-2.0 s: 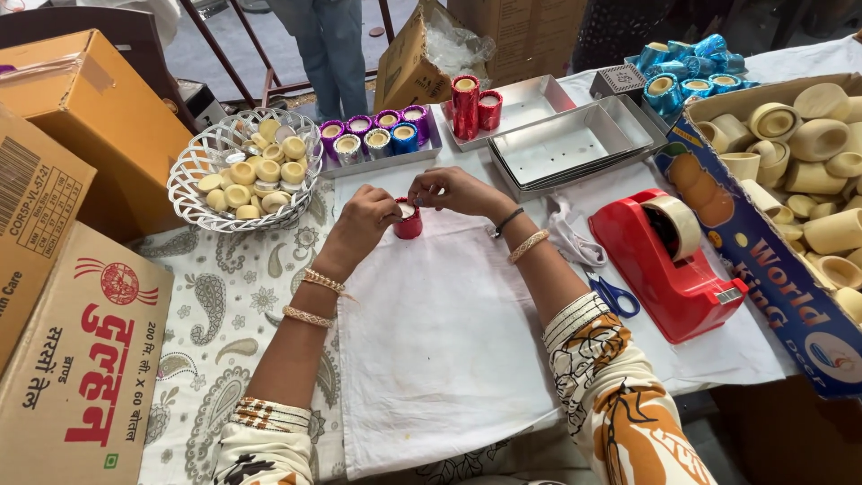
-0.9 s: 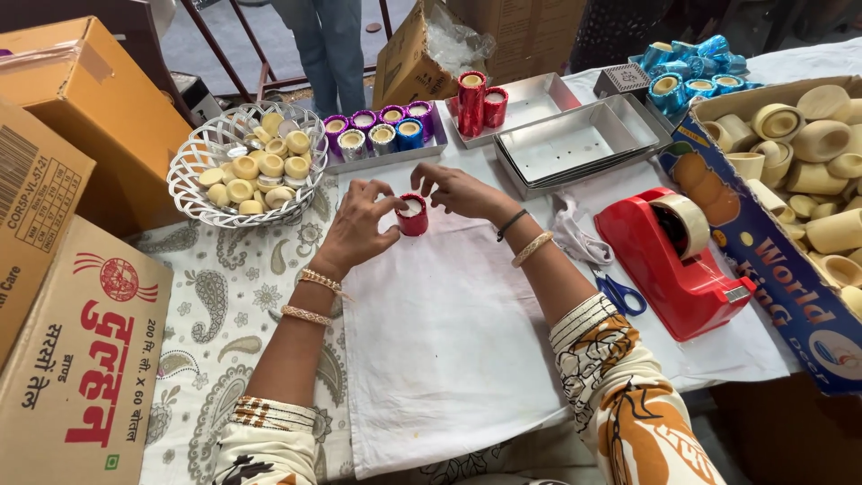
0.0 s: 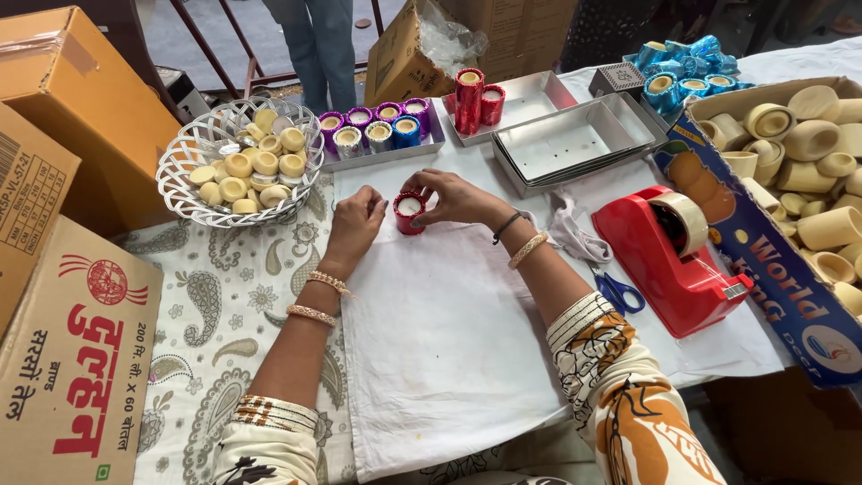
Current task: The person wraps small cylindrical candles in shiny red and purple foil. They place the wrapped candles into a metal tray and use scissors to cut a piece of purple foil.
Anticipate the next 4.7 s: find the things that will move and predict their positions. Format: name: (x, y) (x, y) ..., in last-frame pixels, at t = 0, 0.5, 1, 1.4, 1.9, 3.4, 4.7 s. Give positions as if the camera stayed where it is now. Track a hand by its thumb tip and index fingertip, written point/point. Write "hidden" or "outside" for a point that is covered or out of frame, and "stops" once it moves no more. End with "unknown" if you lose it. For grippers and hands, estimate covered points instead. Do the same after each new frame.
right hand: (412, 225)/(404, 192) (412, 225)/(405, 191) (411, 224)/(404, 191) (412, 222)/(403, 189) (413, 223)/(405, 189) (408, 208)/(402, 202) (410, 200)/(408, 200)

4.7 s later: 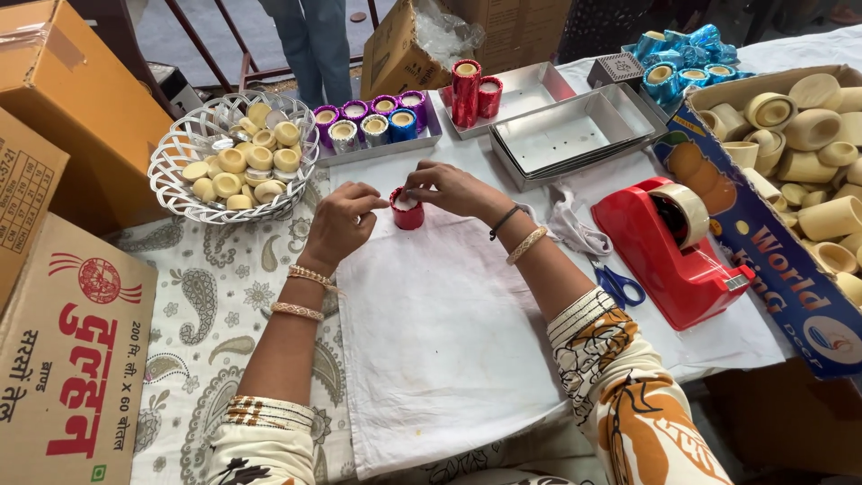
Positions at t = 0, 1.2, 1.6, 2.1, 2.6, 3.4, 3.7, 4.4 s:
red foil-wrapped candle holder: (407, 210) (406, 212) (409, 209) (409, 208) (421, 176) (524, 83) (521, 97) (517, 98)
white tealight candle: (405, 202) (404, 204) (406, 201) (407, 199) (421, 168) (524, 72) (521, 86) (519, 85)
left hand: (368, 209)/(386, 204) (389, 197)/(386, 194) (393, 200)/(388, 197) (373, 198)/(378, 192) (381, 200)/(384, 194) (389, 208)/(395, 204) stops
right hand: (406, 196)/(404, 195) (406, 197)/(405, 196) (409, 195)/(408, 196) (414, 195)/(406, 173) (428, 197)/(418, 160) (513, 94)/(534, 72) (511, 105)/(531, 81) (512, 81)/(507, 69)

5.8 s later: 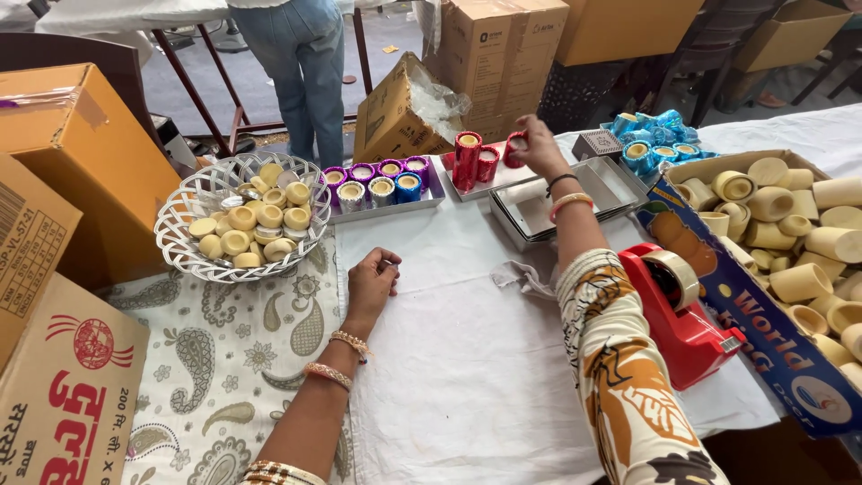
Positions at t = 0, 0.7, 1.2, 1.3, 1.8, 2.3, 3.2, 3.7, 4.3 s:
red foil-wrapped candle holder: (516, 151) (432, 287) (428, 291) (423, 289) (426, 287) (435, 295) stops
white tealight candle: (519, 143) (432, 284) (432, 288) hidden hidden hidden hidden (433, 279) (435, 277)
left hand: (394, 265)/(400, 263) (444, 305)/(422, 239) (444, 307)/(429, 253) (445, 306)/(428, 257) (448, 305)/(427, 267) (431, 303)/(425, 282) (432, 296)/(428, 274) (431, 297)/(424, 278) (430, 299)/(423, 280)
right hand: (512, 152)/(519, 121) (440, 306)/(408, 267) (426, 306)/(432, 287) (425, 297)/(426, 285) (425, 293)/(433, 283) (432, 288)/(441, 282) (433, 278)/(446, 278) (432, 270)/(441, 273) (436, 259)/(444, 266)

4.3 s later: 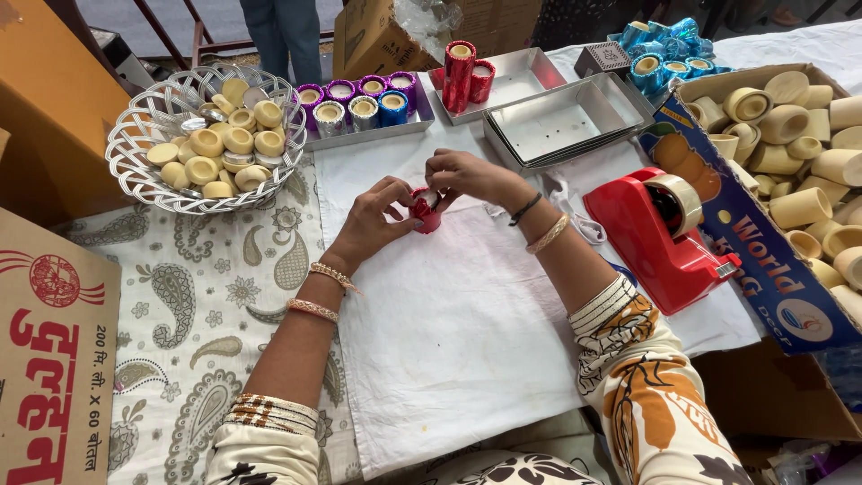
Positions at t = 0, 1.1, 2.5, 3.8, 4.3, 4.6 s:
white tealight candle: (426, 199) (425, 201) (368, 175) (351, 213) hidden hidden
left hand: (421, 223)/(412, 204) (422, 211)/(420, 196) (360, 174)/(356, 177) (413, 214)/(413, 205) (400, 205)/(408, 211) (412, 219)/(412, 213)
right hand: (426, 181)/(435, 189) (447, 182)/(447, 190) (430, 226)/(406, 191) (426, 195)/(426, 191) (427, 229)/(417, 220) (432, 226)/(423, 221)

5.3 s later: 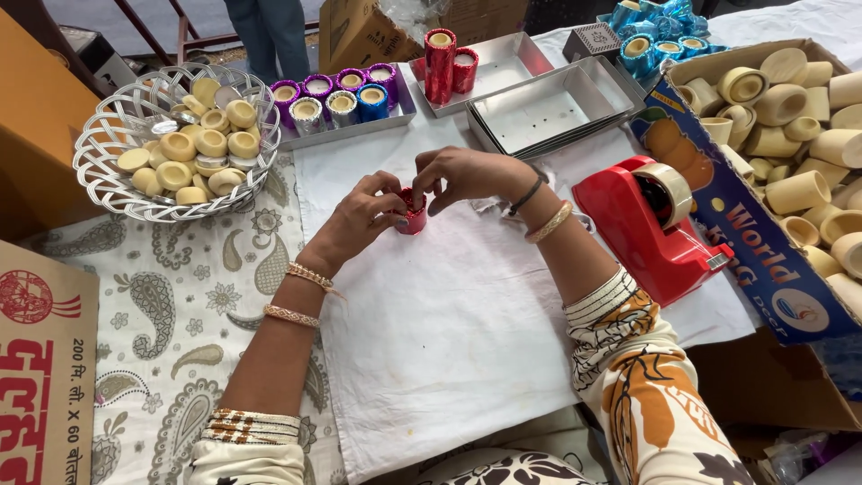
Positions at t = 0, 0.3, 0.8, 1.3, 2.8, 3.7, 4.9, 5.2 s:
white tealight candle: hidden hidden hidden hidden (340, 204) (397, 189) stops
left hand: (406, 222)/(405, 212) (404, 221)/(404, 210) (408, 221)/(407, 208) (406, 220)/(408, 203) (339, 212)/(344, 199) (394, 199)/(388, 189) (407, 221)/(390, 170) (408, 220)/(388, 175)
right hand: (427, 214)/(415, 207) (427, 213)/(414, 208) (429, 211)/(416, 203) (429, 208)/(411, 197) (416, 216)/(398, 201) (411, 203)/(406, 199) (407, 209)/(397, 183) (410, 208)/(403, 200)

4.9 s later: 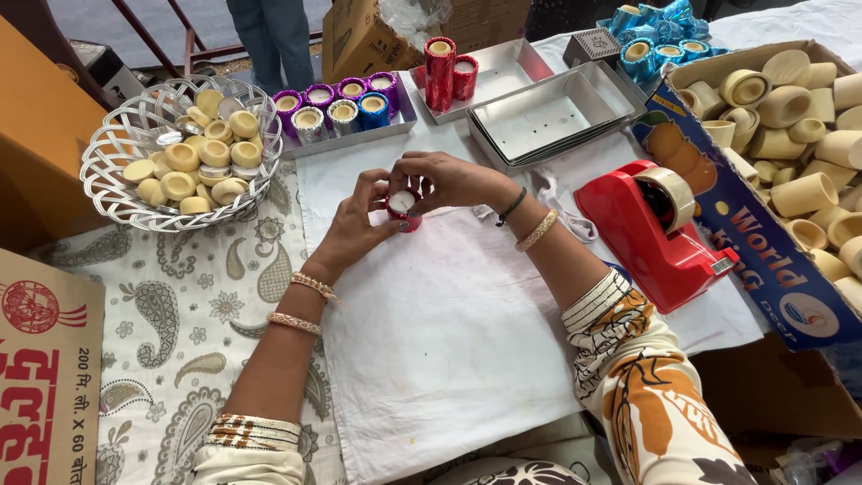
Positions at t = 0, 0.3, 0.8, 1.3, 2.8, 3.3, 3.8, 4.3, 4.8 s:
red foil-wrapped candle holder: (404, 213) (404, 212) (405, 212) (406, 210) (510, 42) (495, 69) stops
white tealight candle: (401, 202) (400, 202) (402, 204) (403, 201) (511, 30) (495, 57) stops
left hand: (409, 227)/(391, 177) (409, 225)/(390, 181) (404, 222)/(389, 190) (400, 220)/(395, 200) stops
right hand: (409, 215)/(399, 190) (411, 214)/(405, 206) (412, 212)/(398, 211) (420, 200)/(399, 202) (503, 53)/(520, 23) (489, 72)/(503, 47) (499, 69)/(488, 30) (502, 68)/(479, 45) (541, 23)/(531, 20)

